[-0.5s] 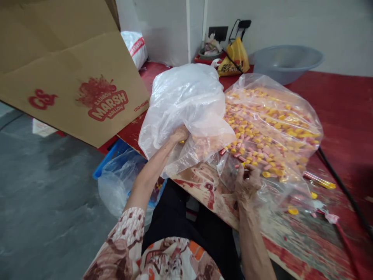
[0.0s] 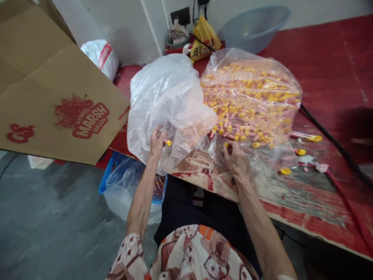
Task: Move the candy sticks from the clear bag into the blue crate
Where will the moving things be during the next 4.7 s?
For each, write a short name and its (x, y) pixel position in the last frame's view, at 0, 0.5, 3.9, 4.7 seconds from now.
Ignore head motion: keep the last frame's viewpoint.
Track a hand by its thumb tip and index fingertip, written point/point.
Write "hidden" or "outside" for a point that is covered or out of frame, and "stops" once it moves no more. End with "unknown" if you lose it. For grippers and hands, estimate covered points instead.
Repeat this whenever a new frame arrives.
pink candy stick with yellow cap: (168, 142) (207, 151) (212, 157) hidden
left hand: (167, 128)/(163, 126) (209, 139)/(206, 138) (213, 152)/(213, 143) (209, 159)/(215, 150)
right hand: (225, 144)/(226, 147) (231, 141)/(230, 144) (230, 139)/(230, 133) (232, 141)/(231, 137)

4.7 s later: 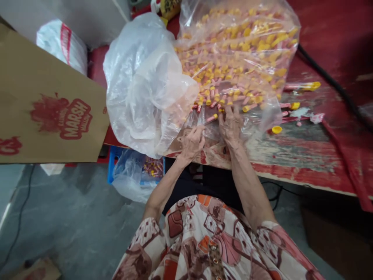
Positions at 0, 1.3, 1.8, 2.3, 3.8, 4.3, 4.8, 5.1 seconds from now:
pink candy stick with yellow cap: hidden (218, 115) (229, 111) (223, 116) (219, 116) (219, 114) (215, 121) (217, 118)
left hand: (199, 135)/(204, 125) (165, 156)/(165, 149) (208, 124)/(213, 116) (206, 125)/(205, 128) (195, 135)/(200, 132) (186, 138)/(187, 135) (148, 160)/(148, 158) (156, 132)/(158, 126)
right hand: (221, 111)/(220, 107) (221, 118)/(221, 114) (233, 109)/(231, 111) (223, 115)/(222, 114) (219, 116)/(219, 114) (219, 118)/(218, 114) (214, 123)/(212, 120) (217, 122)/(216, 116)

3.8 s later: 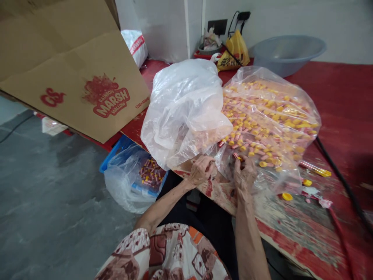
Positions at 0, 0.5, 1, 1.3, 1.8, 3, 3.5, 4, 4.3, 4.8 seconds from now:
pink candy stick with yellow cap: (237, 157) (238, 155) (232, 159) (235, 158) (233, 157) (219, 162) (221, 166) hidden hidden hidden
left hand: (211, 163)/(215, 162) (201, 162)/(203, 159) (156, 165)/(156, 162) (176, 143)/(180, 139) (182, 127)/(181, 125) (218, 156)/(215, 158) (225, 161)/(220, 161) (220, 169)/(220, 170) (220, 166)/(216, 167) (217, 164)/(213, 165)
right hand: (238, 157)/(237, 155) (237, 159)/(237, 155) (231, 160)/(229, 157) (234, 161)/(234, 155) (233, 159)/(232, 156) (223, 161)/(223, 156) (244, 156)/(238, 152) unknown

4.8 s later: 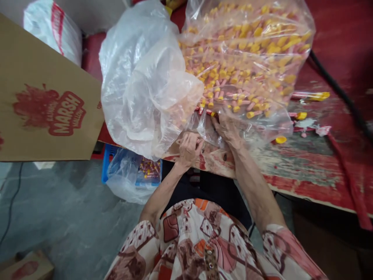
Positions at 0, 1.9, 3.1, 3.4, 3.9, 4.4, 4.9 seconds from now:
pink candy stick with yellow cap: (210, 113) (204, 121) (205, 122) (207, 121) (208, 123) (208, 121) (199, 129)
left hand: (202, 136)/(199, 139) (128, 110)/(130, 111) (154, 104)/(151, 101) (160, 115)/(162, 113) (156, 117)/(157, 111) (155, 114)/(151, 111) (192, 127)/(190, 126)
right hand: (212, 114)/(212, 111) (207, 125)/(205, 123) (208, 125)/(205, 122) (209, 127)/(207, 123) (212, 126)/(209, 125) (210, 125)/(207, 124) (200, 132)/(196, 132)

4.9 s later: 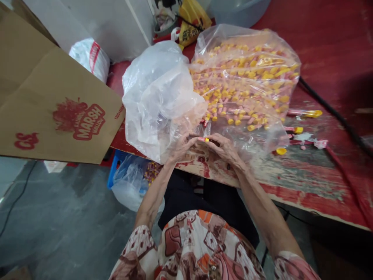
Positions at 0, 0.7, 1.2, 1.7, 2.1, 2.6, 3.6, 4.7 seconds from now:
pink candy stick with yellow cap: hidden hidden hidden hidden (217, 133) (218, 129) (207, 141) hidden
left hand: (198, 137)/(196, 136) (208, 141)/(210, 139) (209, 146)/(214, 144) (209, 149)/(216, 149) (200, 149)/(205, 145) (171, 124)/(170, 120) (201, 139)/(201, 137) (207, 143)/(205, 143)
right hand: (205, 141)/(201, 142) (223, 131)/(225, 116) (225, 129)/(223, 122) (224, 123)/(224, 123) (218, 134)/(217, 133) (220, 132)/(218, 130) (210, 137)/(210, 137) (224, 130)/(219, 131)

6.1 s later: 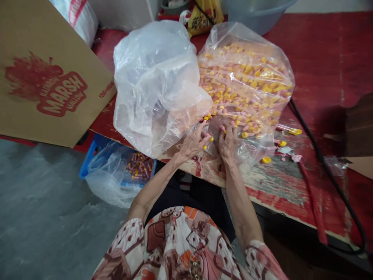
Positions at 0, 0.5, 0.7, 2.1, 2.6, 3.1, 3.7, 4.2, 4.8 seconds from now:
pink candy stick with yellow cap: (223, 130) (226, 132) (230, 133) (214, 133) (233, 127) (217, 132) stops
left hand: (208, 137)/(208, 128) (199, 142)/(201, 138) (201, 144)/(205, 140) (190, 146)/(195, 144) (220, 130)/(220, 128) (195, 143)/(196, 142) (200, 148)/(199, 149) (164, 120)/(166, 113) (178, 153)/(183, 149)
right hand: (223, 131)/(219, 125) (225, 133)/(223, 129) (227, 130)/(227, 128) (215, 134)/(213, 131) (239, 129)/(236, 126) (219, 132)/(216, 132) (217, 132)/(216, 134) stops

